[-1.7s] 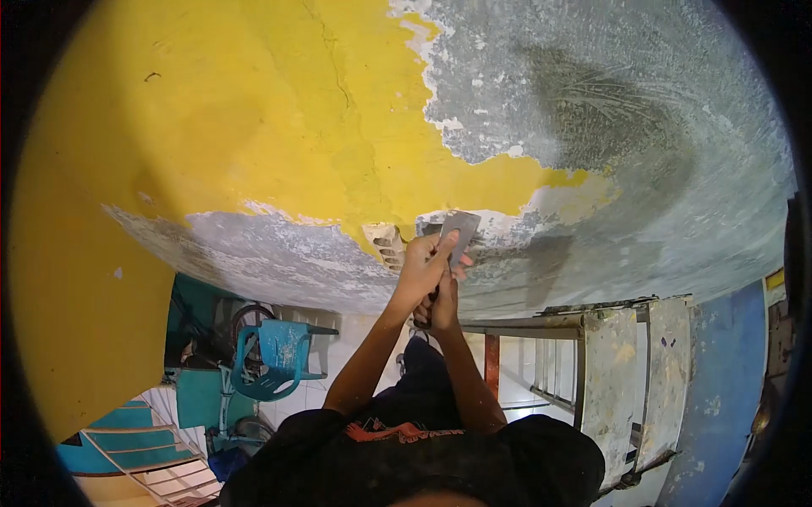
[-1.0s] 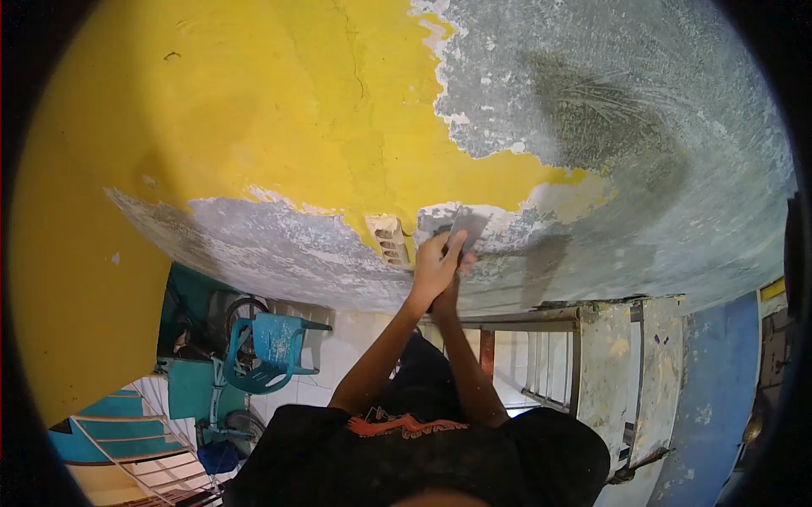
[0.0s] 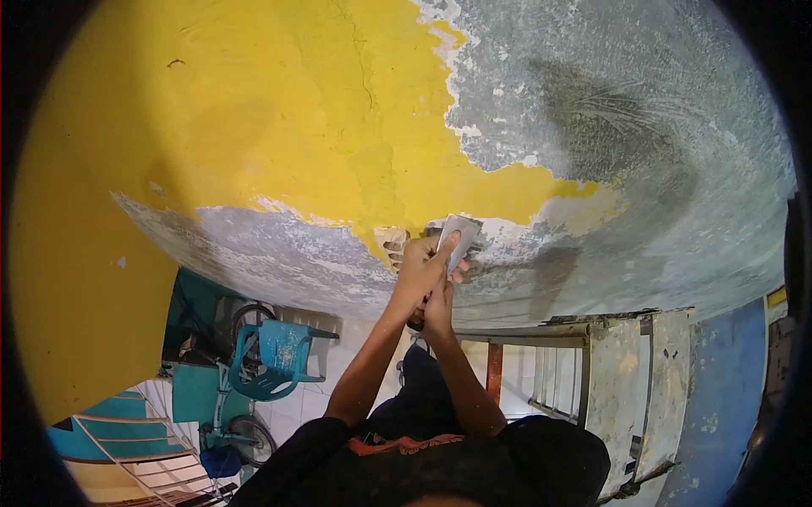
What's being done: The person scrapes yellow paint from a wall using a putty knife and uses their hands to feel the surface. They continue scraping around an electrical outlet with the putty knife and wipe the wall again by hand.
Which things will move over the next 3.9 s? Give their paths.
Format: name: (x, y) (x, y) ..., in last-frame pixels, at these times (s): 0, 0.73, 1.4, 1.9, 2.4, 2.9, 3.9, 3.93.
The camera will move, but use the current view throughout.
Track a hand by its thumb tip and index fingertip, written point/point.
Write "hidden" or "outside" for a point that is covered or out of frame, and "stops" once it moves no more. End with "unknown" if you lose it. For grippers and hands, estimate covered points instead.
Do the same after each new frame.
metal putty knife with black handle: (452, 250) (452, 295) (463, 255) (462, 245) (447, 262) (459, 273) (497, 276) (490, 278)
left hand: (457, 236)/(462, 255) (463, 291)/(459, 284) (463, 241)/(485, 254) (463, 234)/(477, 250) (453, 248)/(464, 254) (466, 264)/(476, 269) unknown
right hand: (439, 273)/(423, 272) (442, 283)/(440, 275) (459, 286)/(447, 308) (446, 284)/(432, 300) (436, 292)/(419, 299) (447, 309)/(432, 307) (480, 284)/(470, 307) (479, 287)/(465, 306)

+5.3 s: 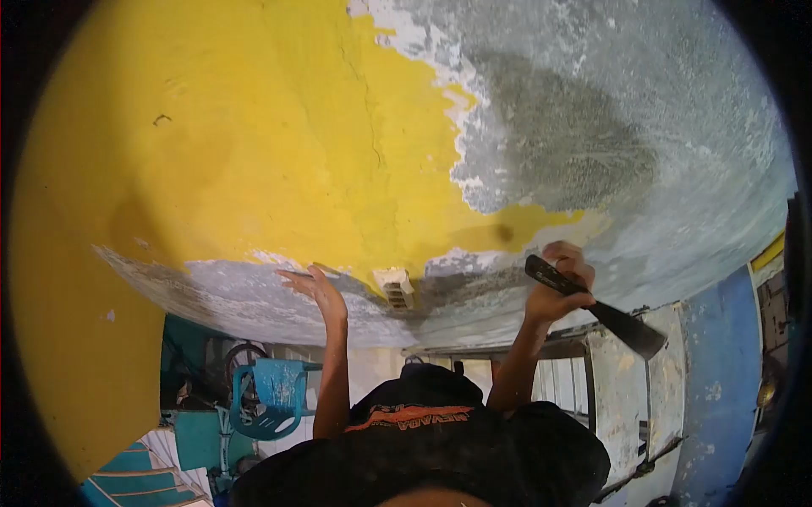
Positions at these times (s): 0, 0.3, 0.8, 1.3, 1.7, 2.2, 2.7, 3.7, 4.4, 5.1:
metal putty knife with black handle: (594, 305) (580, 263) (561, 248) (557, 256) (568, 270) (450, 326) (459, 308) (449, 305) (451, 291) (461, 283)
left hand: (311, 264)/(278, 270) (304, 262)/(267, 273) (298, 269)/(268, 272) (247, 283)/(241, 286) (284, 301)/(278, 298) (402, 359)/(416, 357) (449, 306)/(457, 306) (450, 306)/(456, 319) (445, 293)/(452, 309) (459, 284)/(462, 301)
right hand: (592, 303)/(560, 264) (600, 265)/(607, 202) (575, 243)/(587, 181) (570, 230)/(572, 173) (578, 245)/(565, 187) (415, 332)/(405, 354) (438, 324)/(441, 349) (440, 310)/(430, 304) (440, 312)/(432, 319) (447, 301)/(436, 296)

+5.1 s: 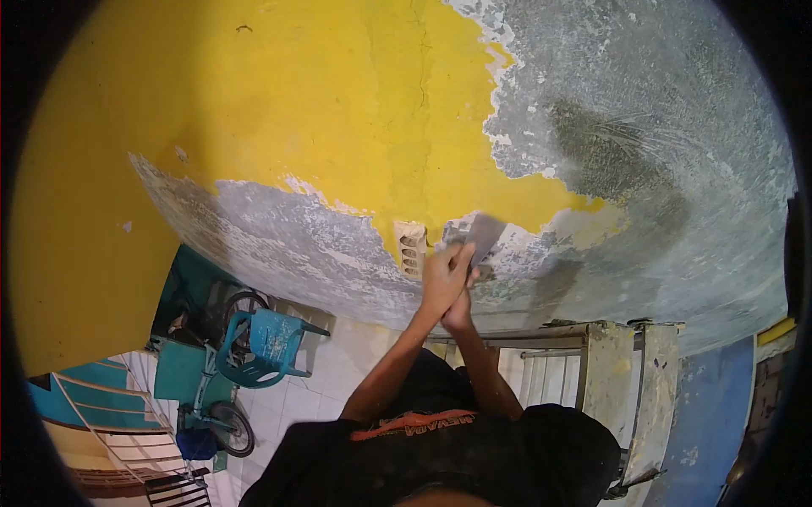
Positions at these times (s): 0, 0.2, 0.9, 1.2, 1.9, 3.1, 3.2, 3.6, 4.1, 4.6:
metal putty knife with black handle: (476, 250) (463, 255) (492, 229) (468, 258) (468, 251) (466, 256) (464, 247) (466, 246) (470, 245) (509, 219)
left hand: (474, 244)/(473, 265) (461, 250)/(464, 271) (493, 219)/(494, 242) (470, 253)/(474, 271) (473, 241)/(472, 264) (475, 248)/(471, 271) (475, 236)/(470, 262) (478, 234)/(469, 262) (487, 231)/(476, 259) (526, 213)/(510, 237)
right hand: (458, 267)/(448, 261) (449, 279)/(434, 282) (473, 250)/(462, 247) (452, 280)/(444, 294) (443, 275)/(434, 270) (449, 276)/(436, 270) (445, 271)/(434, 267) (446, 269)/(435, 266) (446, 270)/(432, 265) (481, 246)/(469, 233)

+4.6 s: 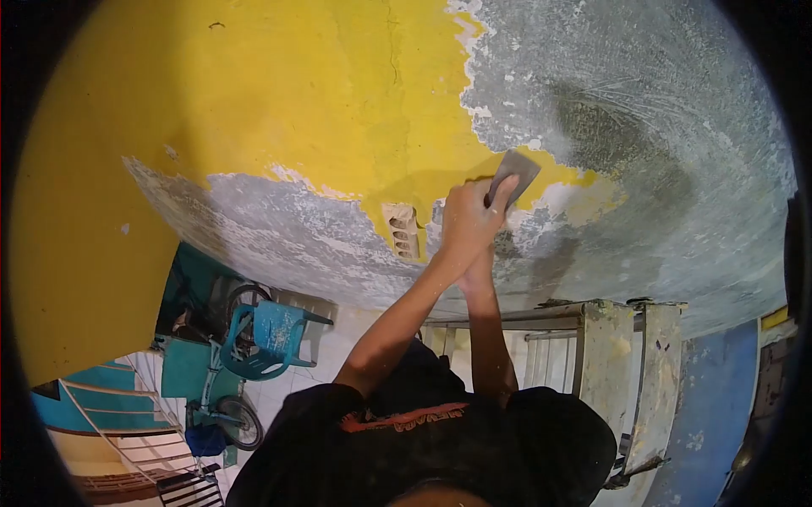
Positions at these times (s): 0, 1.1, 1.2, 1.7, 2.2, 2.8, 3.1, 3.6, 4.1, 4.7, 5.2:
metal putty knife with black handle: (497, 195) (475, 238) (476, 237) (475, 231) (468, 249) (469, 238) (473, 228) (557, 301) (625, 371) (546, 254) (469, 240)
left hand: (512, 187)/(497, 213) (480, 223)/(489, 239) (480, 221)/(489, 238) (486, 215)/(487, 238) (476, 233)/(478, 250) (475, 227)/(479, 238) (473, 221)/(466, 217) (373, 181)/(315, 142) unknown
right hand: (470, 225)/(459, 212) (456, 269)/(443, 274) (452, 271)/(444, 269) (442, 275)/(437, 265) (440, 279)/(430, 272) (435, 269)/(437, 257) (440, 261)/(435, 260) (539, 256)/(528, 235) (670, 365)/(702, 279) (523, 239)/(508, 253) (474, 257)/(455, 276)

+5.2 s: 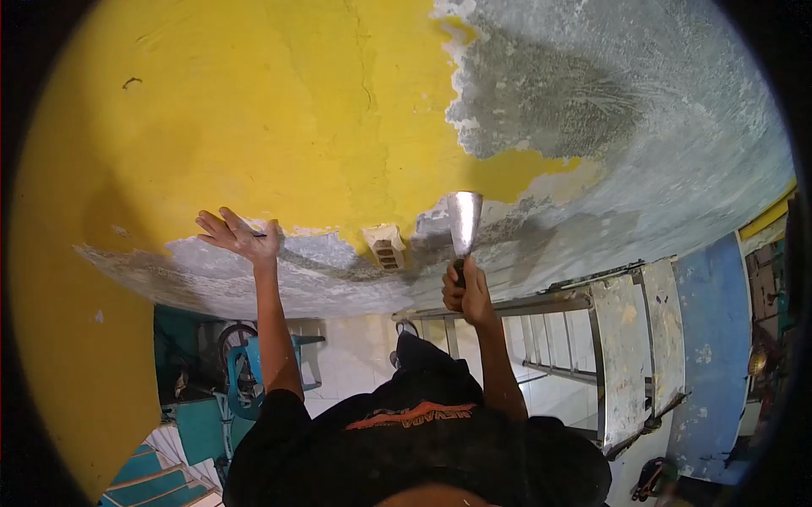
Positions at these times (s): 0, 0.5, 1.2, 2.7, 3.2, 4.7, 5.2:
metal putty knife with black handle: (462, 246) (464, 271) (459, 263) (451, 259) (440, 251) (465, 185) (438, 244)
left hand: (276, 219)/(220, 206) (271, 219)/(220, 208) (263, 229)/(219, 220) (277, 259)/(302, 254) (318, 277)/(332, 262) (467, 184)/(477, 207) (437, 246)/(447, 262)
right hand: (472, 262)/(456, 285) (473, 268)/(457, 296) (455, 283)/(470, 258) (451, 272)/(457, 252) (443, 269)/(445, 250) (429, 242)/(443, 210) (439, 266)/(418, 264)

